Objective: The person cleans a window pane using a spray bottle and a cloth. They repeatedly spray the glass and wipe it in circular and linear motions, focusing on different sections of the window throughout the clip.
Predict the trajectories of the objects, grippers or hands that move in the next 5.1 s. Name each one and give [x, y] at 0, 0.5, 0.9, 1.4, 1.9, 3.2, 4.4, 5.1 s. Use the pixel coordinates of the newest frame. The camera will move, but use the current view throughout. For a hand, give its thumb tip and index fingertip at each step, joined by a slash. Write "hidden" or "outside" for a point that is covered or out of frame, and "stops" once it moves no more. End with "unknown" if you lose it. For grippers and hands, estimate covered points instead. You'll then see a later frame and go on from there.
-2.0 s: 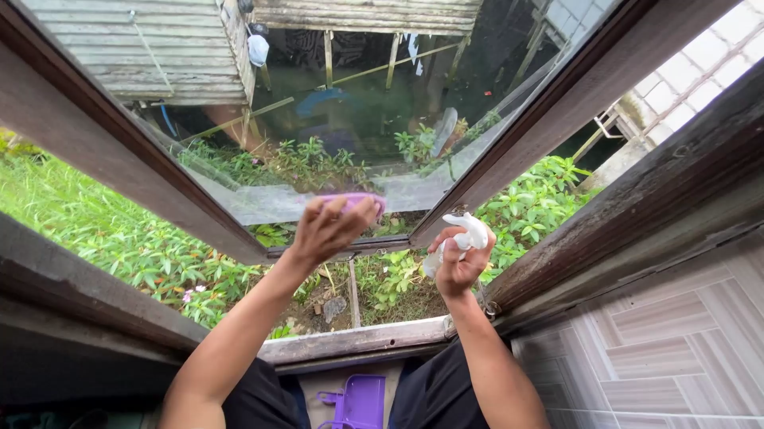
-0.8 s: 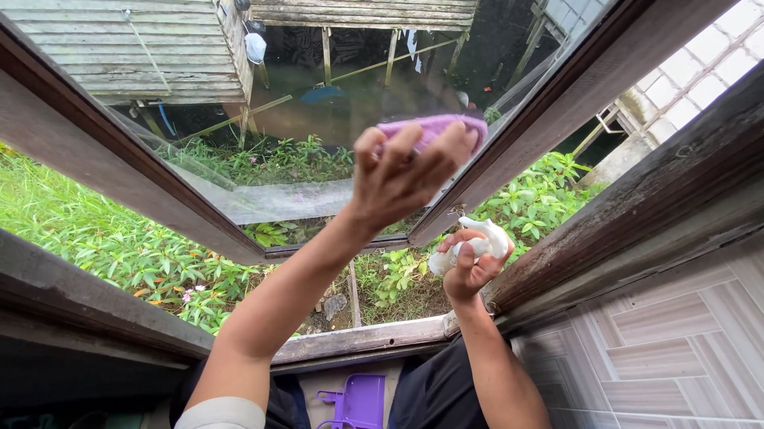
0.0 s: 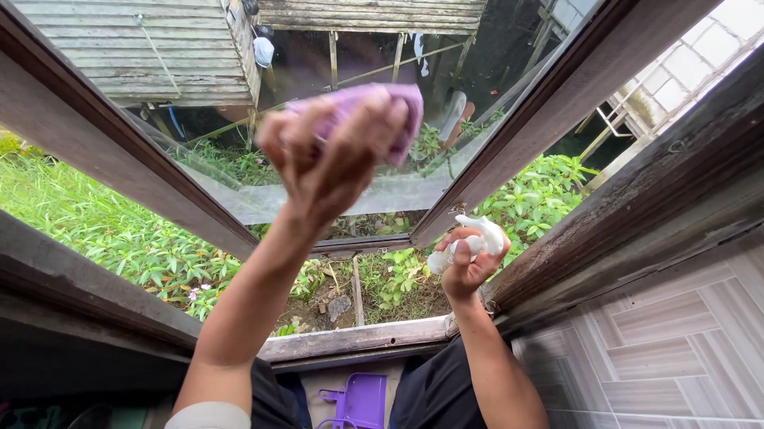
purple cloth: [358, 117] [414, 184] [366, 191] [369, 180] [296, 168] [281, 186] [229, 175] [198, 157]
white spray bottle: [470, 243] [471, 240] [467, 239] [463, 237] [458, 238] [434, 236] [422, 245] [410, 243]
left hand: [373, 116]/[391, 111] [418, 184]/[431, 185] [363, 192]/[381, 193] [376, 183]/[396, 182] [315, 169]/[328, 166] [297, 185]/[309, 182] [254, 174]/[259, 175] [220, 157]/[235, 157]
right hand: [463, 246]/[485, 226] [470, 241]/[489, 225] [459, 238]/[475, 224] [455, 237]/[470, 222] [450, 238]/[463, 221] [425, 237]/[439, 217] [412, 244]/[426, 225] [401, 242]/[415, 223]

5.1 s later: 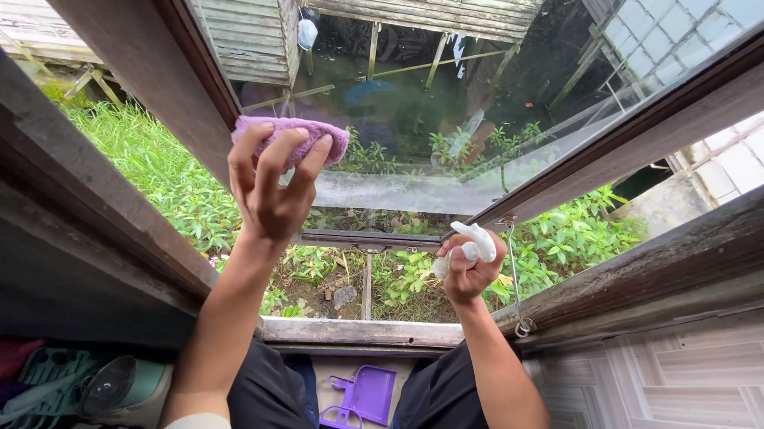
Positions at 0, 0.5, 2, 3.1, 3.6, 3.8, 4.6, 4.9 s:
purple cloth: [291, 136] [314, 195] [379, 200] [391, 203] [464, 173] [437, 210] [491, 196] [442, 214]
white spray bottle: [468, 249] [466, 249] [465, 251] [486, 245] [502, 253] [515, 259] [533, 266] [536, 268]
left hand: [310, 139]/[326, 141] [321, 202]/[330, 202] [384, 208]/[390, 213] [390, 215]/[401, 219] [472, 179]/[493, 182] [436, 216]/[451, 221] [498, 208]/[510, 205] [445, 224]/[449, 228]
right hand: [459, 247]/[475, 230] [456, 250]/[472, 230] [456, 250]/[471, 231] [478, 241]/[492, 218] [497, 251]/[510, 228] [511, 256]/[524, 234] [529, 263]/[539, 240] [533, 265]/[548, 241]

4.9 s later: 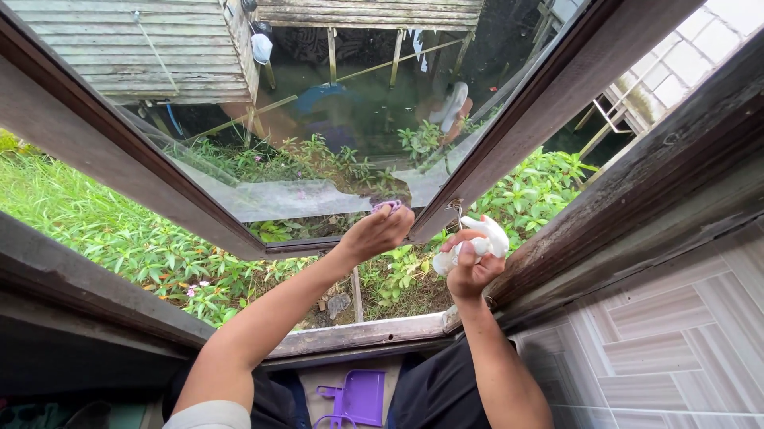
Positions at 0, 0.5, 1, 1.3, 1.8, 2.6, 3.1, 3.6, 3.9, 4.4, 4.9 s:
purple cloth: [389, 206] [414, 176] [370, 209] [378, 157] [377, 210] [342, 208] [310, 152] [303, 195] [329, 184] [248, 183] [330, 193]
white spray bottle: [475, 245] [472, 244] [465, 241] [461, 242] [466, 240] [450, 241] [445, 239] [433, 240] [428, 235] [403, 228] [414, 229]
left hand: [394, 216]/[398, 220] [415, 181]/[428, 177] [369, 214]/[379, 214] [391, 165]/[404, 154] [377, 219]/[386, 219] [334, 210]/[359, 206] [318, 156]/[336, 148] [305, 196]/[321, 192] [334, 185]/[352, 183] [258, 180]/[278, 173] [338, 197]/[351, 195]
right hand: [471, 243]/[483, 217] [467, 242]/[479, 219] [462, 238]/[474, 215] [458, 238]/[470, 214] [463, 236]/[474, 213] [445, 240]/[455, 216] [438, 238]/[449, 212] [426, 238]/[438, 212] [422, 233]/[434, 208] [397, 226]/[406, 204] [407, 226]/[418, 208]

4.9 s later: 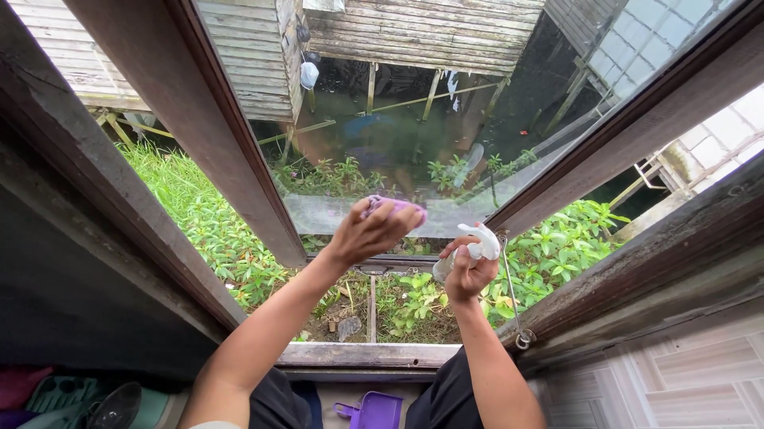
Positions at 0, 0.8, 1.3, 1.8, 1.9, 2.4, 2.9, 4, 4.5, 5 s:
purple cloth: [395, 209] [356, 222] [313, 170] [331, 207] [309, 194] [325, 198] [329, 203] [344, 219] [338, 212] [335, 216]
white spray bottle: [470, 250] [457, 249] [453, 247] [458, 251] [460, 251] [450, 250] [461, 253] [468, 258] [464, 257] [461, 257]
left hand: [400, 213]/[416, 212] [357, 226]/[372, 225] [327, 173]/[339, 171] [335, 211]/[351, 207] [318, 195]/[331, 192] [338, 198]/[343, 197] [343, 215]/[353, 203] [352, 221]/[363, 222] [340, 212]/[361, 212] [345, 221]/[357, 219]
right hand: [464, 247]/[475, 232] [451, 247]/[461, 228] [446, 244]/[457, 224] [452, 248]/[464, 228] [453, 248]/[465, 227] [444, 248]/[454, 227] [455, 250]/[466, 230] [459, 255]/[472, 233] [456, 255]/[467, 233] [453, 255]/[462, 234]

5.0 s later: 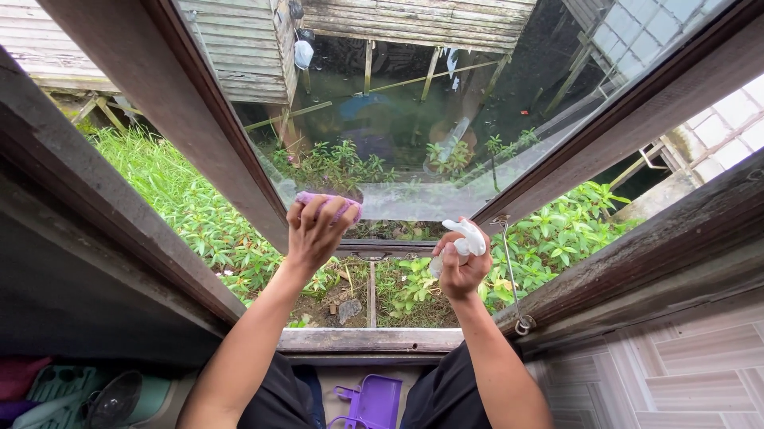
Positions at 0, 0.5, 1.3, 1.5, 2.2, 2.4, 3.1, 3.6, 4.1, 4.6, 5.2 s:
purple cloth: [328, 204] [325, 192] [324, 200] [333, 208] [326, 206] [326, 208] [338, 211] [309, 190] [358, 163] [344, 192] [382, 194]
left hand: [339, 209]/[351, 207] [339, 192]/[350, 194] [337, 200]/[344, 204] [342, 212]/[348, 220] [335, 209]/[342, 213] [336, 216]/[342, 219] [341, 216]/[356, 221] [319, 187]/[329, 193] [382, 164]/[384, 169] [358, 203]/[365, 203] [393, 199]/[401, 207]

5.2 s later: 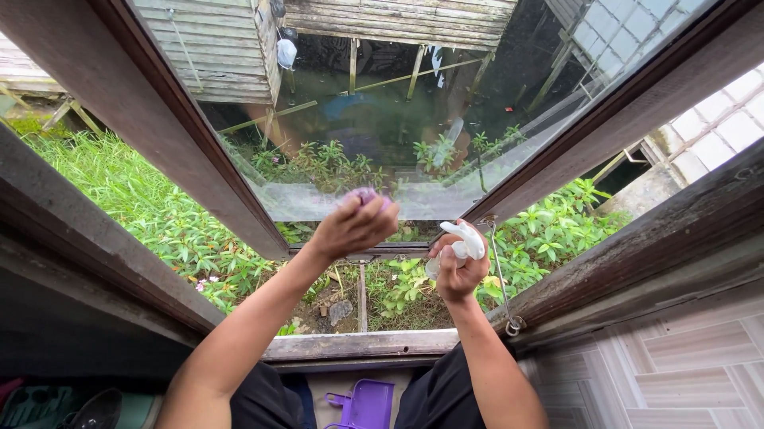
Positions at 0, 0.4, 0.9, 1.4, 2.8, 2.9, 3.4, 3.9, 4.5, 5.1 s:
purple cloth: [366, 199] [333, 198] [379, 215] [374, 172] [409, 214] [433, 194] [447, 204] [470, 211] [431, 232] [433, 209]
white spray bottle: [458, 248] [462, 250] [473, 251] [473, 250] [507, 257] [507, 255] [515, 260] [521, 258] [520, 253] [513, 253]
left hand: [378, 205]/[387, 212] [336, 195]/[352, 197] [382, 218]/[395, 222] [386, 170]/[403, 165] [409, 216]/[410, 213] [443, 201]/[451, 192] [455, 215]/[458, 218] [461, 206]/[464, 209] [424, 230]/[431, 231] [438, 213]/[454, 205]
right hand: [448, 246]/[460, 223] [451, 248]/[463, 225] [463, 249]/[475, 225] [463, 248]/[476, 224] [501, 256]/[507, 236] [502, 254]/[505, 234] [514, 256]/[519, 232] [515, 256]/[526, 236] [516, 249]/[527, 227] [508, 252]/[519, 228]

